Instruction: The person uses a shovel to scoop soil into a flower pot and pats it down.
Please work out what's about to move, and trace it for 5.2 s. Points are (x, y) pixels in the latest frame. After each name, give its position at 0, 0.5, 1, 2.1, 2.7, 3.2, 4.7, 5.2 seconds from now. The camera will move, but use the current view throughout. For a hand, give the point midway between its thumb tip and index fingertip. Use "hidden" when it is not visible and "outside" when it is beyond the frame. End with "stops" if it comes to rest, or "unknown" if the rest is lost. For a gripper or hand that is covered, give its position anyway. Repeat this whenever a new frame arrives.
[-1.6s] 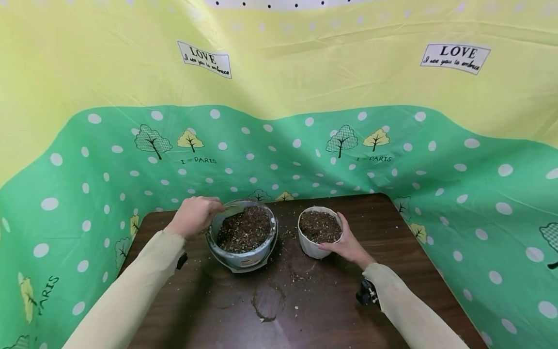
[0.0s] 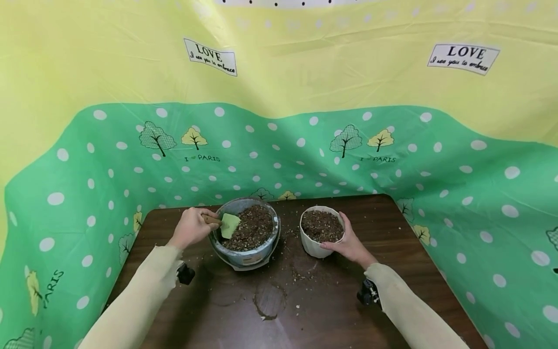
small green shovel with wooden handle: (224, 224) (234, 229) (238, 232) (239, 231) (236, 224) (246, 210) (298, 212) (299, 211)
left hand: (227, 225) (235, 227) (239, 233) (240, 233) (233, 225) (244, 212) (299, 214) (299, 213)

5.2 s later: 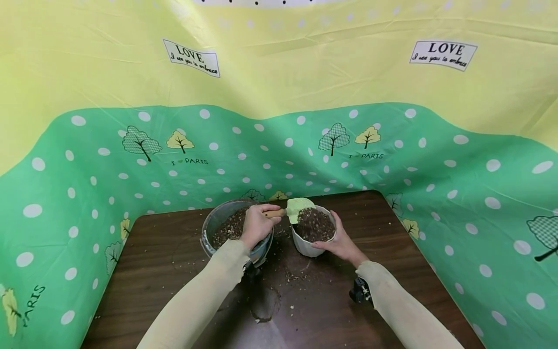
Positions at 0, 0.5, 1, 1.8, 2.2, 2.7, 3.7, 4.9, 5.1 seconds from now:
small green shovel with wooden handle: (289, 211) (295, 217) (294, 216) (261, 204) (235, 202) (231, 205) (222, 222) (225, 232) (224, 232)
left hand: (289, 214) (297, 217) (297, 218) (260, 206) (234, 202) (231, 200) (222, 222) (225, 230) (225, 230)

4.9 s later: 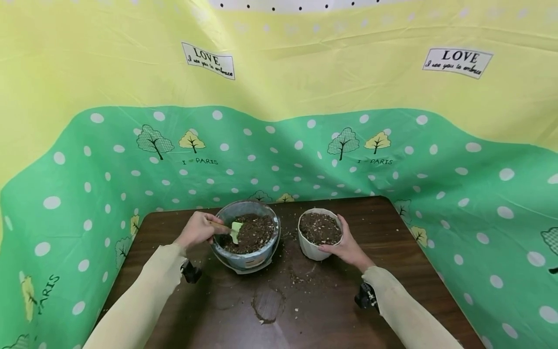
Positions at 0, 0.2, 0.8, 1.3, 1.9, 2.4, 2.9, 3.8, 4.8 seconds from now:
small green shovel with wooden handle: (233, 232) (233, 231) (230, 228) (245, 216) (286, 211) (296, 213) (299, 213) (311, 224) (299, 218)
left hand: (234, 229) (233, 229) (228, 225) (242, 214) (286, 209) (299, 214) (300, 214) (313, 226) (302, 220)

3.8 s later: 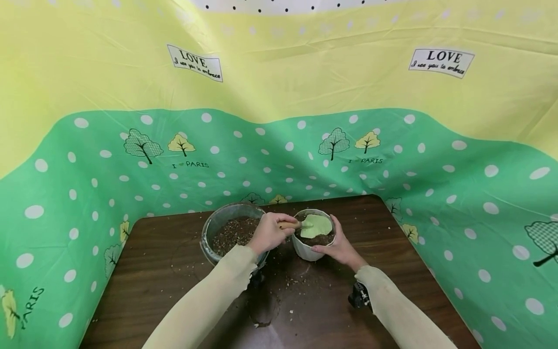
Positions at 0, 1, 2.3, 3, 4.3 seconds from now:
small green shovel with wooden handle: (303, 225) (291, 219) (267, 207) (221, 211) (230, 236)
left hand: (305, 226) (294, 221) (267, 208) (221, 209) (232, 234)

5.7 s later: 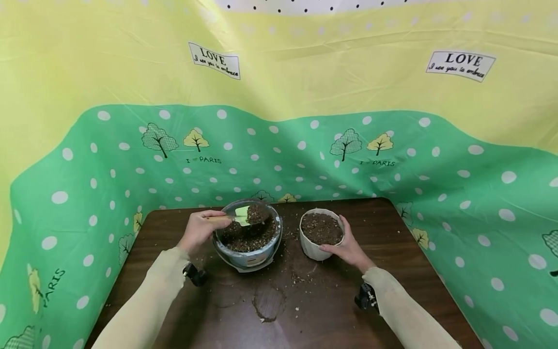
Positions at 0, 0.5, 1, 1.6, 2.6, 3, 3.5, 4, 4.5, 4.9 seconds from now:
small green shovel with wooden handle: (237, 217) (249, 207) (276, 207) (294, 213) (301, 215) (311, 215) (313, 223) (302, 212) (293, 214) (304, 223)
left hand: (236, 218) (249, 208) (276, 206) (296, 213) (303, 217) (314, 217) (315, 224) (306, 214) (294, 217) (309, 226)

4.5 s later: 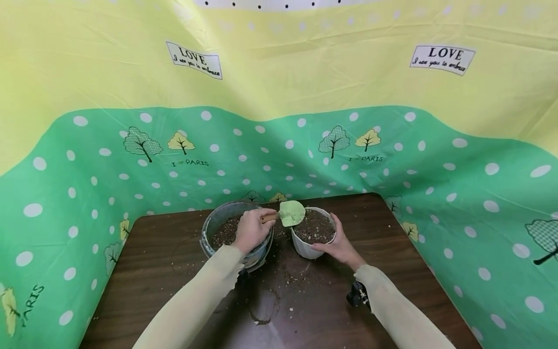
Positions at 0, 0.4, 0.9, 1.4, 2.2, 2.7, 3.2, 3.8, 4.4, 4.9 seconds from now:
small green shovel with wooden handle: (282, 214) (294, 223) (301, 221) (292, 224) (217, 221) (217, 241) (219, 247) (221, 244) (225, 239) (222, 234)
left hand: (284, 217) (299, 225) (308, 222) (296, 223) (220, 218) (218, 228) (224, 242) (228, 245) (230, 239) (224, 235)

